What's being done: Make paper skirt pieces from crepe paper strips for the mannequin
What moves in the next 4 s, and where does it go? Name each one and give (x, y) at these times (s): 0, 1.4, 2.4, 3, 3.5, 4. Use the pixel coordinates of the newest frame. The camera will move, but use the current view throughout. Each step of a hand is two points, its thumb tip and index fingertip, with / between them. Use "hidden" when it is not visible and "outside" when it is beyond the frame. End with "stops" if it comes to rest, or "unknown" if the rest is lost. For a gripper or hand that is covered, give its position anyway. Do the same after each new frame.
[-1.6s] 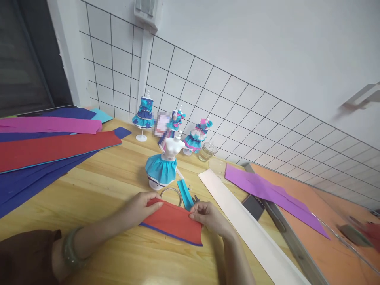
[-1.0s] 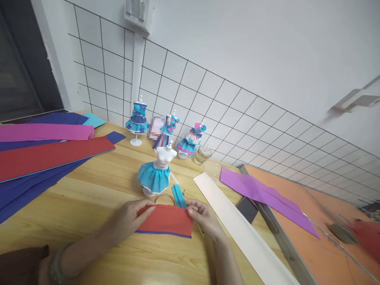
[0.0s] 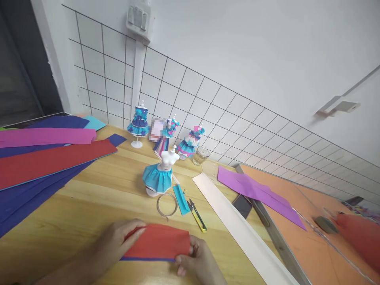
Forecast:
small folded red and blue crepe paper: (159, 242) (110, 236) (106, 221) stops
left hand: (142, 228)/(145, 230) (99, 224)/(105, 224) (117, 258)/(128, 228) (124, 250)/(130, 228) (125, 251)/(133, 224) (127, 249)/(136, 221)
right hand: (174, 263)/(174, 250) (186, 222)/(184, 229) (122, 267)/(124, 245) (133, 243)/(132, 226) (135, 246)/(136, 229) (169, 225)/(164, 216)

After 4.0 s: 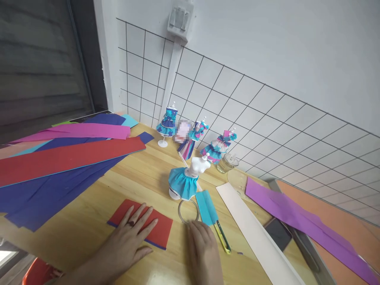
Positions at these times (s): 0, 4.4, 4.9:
long red crepe paper sheet: (71, 158) (57, 105) hidden
left hand: (149, 247)/(158, 221) (37, 82)/(52, 83) (3, 131)/(22, 133)

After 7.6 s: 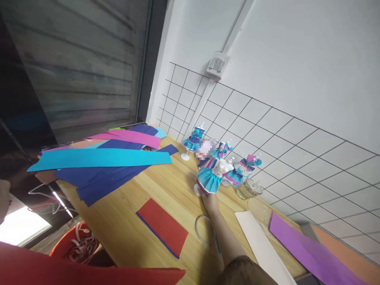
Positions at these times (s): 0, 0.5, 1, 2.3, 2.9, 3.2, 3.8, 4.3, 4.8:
small folded red and blue crepe paper: (163, 226) (163, 226) (201, 237) (251, 237) stops
long red crepe paper sheet: hidden hidden (106, 245) (158, 244) (165, 245) (170, 244) (174, 244) (170, 242) (169, 231)
coil of wire: (204, 230) (204, 230) (204, 230) (208, 222) (233, 208) stops
small turquoise crepe paper piece: (223, 228) (223, 228) (223, 228) (223, 228) (223, 228) (223, 228) (228, 226) (226, 227) (236, 221)
right hand: (201, 189)/(203, 184) (184, 219)/(181, 218) (213, 233)/(211, 241) (215, 213)/(210, 212) (229, 205)/(227, 203) (218, 242)/(215, 248) (235, 250)/(231, 256) (238, 237)/(235, 235) (249, 229)/(244, 228)

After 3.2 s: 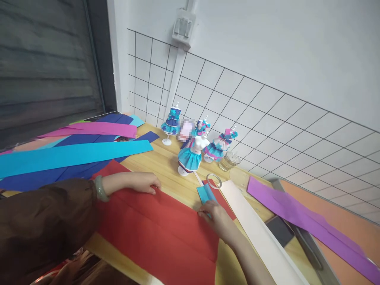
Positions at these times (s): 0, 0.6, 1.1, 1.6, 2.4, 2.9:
long red crepe paper sheet: (154, 226) (160, 224) (155, 223) (154, 214) (156, 208) (157, 203)
small turquoise crepe paper piece: (206, 195) (207, 197) (208, 198) (216, 191) stops
left hand: (154, 192)/(160, 194) (141, 183)/(146, 183) (136, 179)/(137, 182) (138, 173)/(135, 176) (140, 167)/(141, 168) (135, 226)/(152, 201)
right hand: (201, 213)/(198, 217) (216, 215)/(213, 221) (219, 204)/(217, 202) (228, 195)/(224, 195) (214, 199)/(207, 194) (193, 252)/(189, 233)

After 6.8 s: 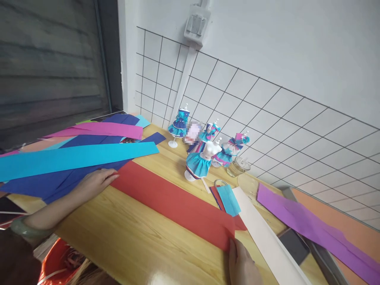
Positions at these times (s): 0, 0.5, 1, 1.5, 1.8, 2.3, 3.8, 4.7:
left hand: (119, 176)/(118, 176) (118, 177)/(118, 177) (117, 177)/(119, 174) (116, 176)/(118, 174) (118, 176)/(119, 171) (119, 177)/(120, 164) (174, 264)/(185, 229) (175, 259)/(184, 227)

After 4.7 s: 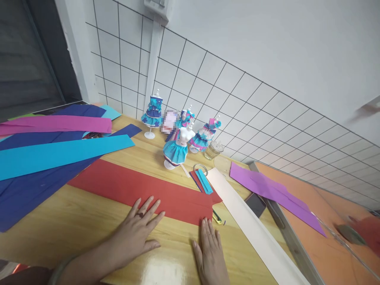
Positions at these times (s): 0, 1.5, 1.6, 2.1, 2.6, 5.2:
left hand: (158, 243)/(166, 213) (92, 209)/(84, 187) (99, 210)/(89, 188) (138, 231)/(142, 203) (138, 229)/(142, 204) (162, 199)/(156, 181)
right hand: (192, 241)/(202, 221) (155, 243)/(165, 220) (154, 243)/(165, 219) (157, 241)/(166, 216) (191, 242)/(204, 222) (224, 222)/(219, 212)

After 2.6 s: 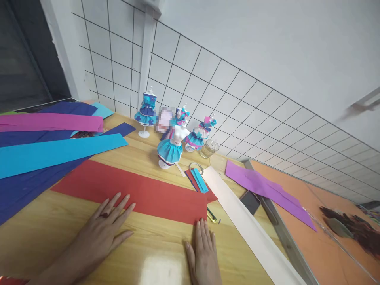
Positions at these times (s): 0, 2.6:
left hand: (130, 232)/(135, 205) (156, 200)/(150, 182)
right hand: (185, 242)/(198, 221) (219, 220)/(214, 210)

